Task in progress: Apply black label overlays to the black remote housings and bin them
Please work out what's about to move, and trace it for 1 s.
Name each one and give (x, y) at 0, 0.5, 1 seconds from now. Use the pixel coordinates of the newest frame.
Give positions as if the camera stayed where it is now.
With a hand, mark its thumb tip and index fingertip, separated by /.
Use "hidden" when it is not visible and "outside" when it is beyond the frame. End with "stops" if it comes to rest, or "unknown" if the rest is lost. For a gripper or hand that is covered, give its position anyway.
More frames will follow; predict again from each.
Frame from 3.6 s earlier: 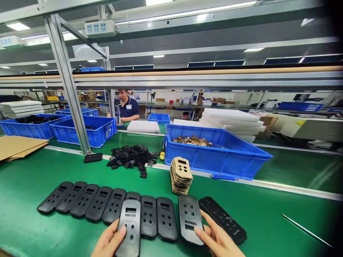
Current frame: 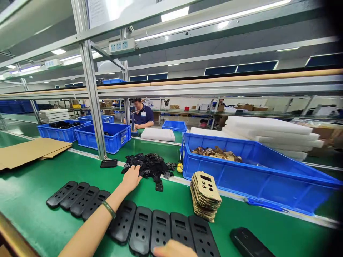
left hand: (142, 177)/(141, 167) (144, 167)/(142, 163) (142, 169)/(142, 167)

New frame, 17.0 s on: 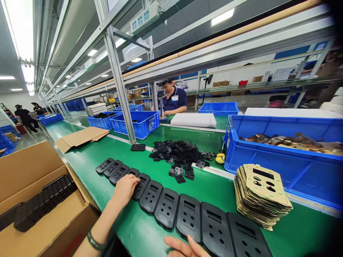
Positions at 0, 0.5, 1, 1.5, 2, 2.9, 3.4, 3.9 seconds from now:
left hand: (136, 182)/(140, 182) (138, 182)/(140, 186) (99, 195)/(99, 194) outside (155, 203)/(157, 193) (149, 199)/(157, 196) (153, 207)/(161, 200) (195, 253)/(204, 254)

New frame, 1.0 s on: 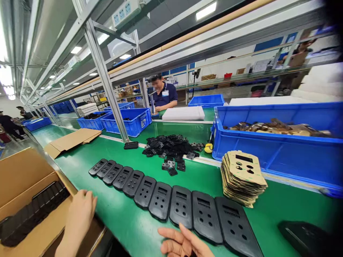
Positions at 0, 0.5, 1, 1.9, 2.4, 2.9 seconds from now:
left hand: (92, 197)/(92, 196) outside (148, 198)/(150, 188) (142, 195)/(150, 191) (146, 201)/(153, 194) (185, 239)/(193, 239)

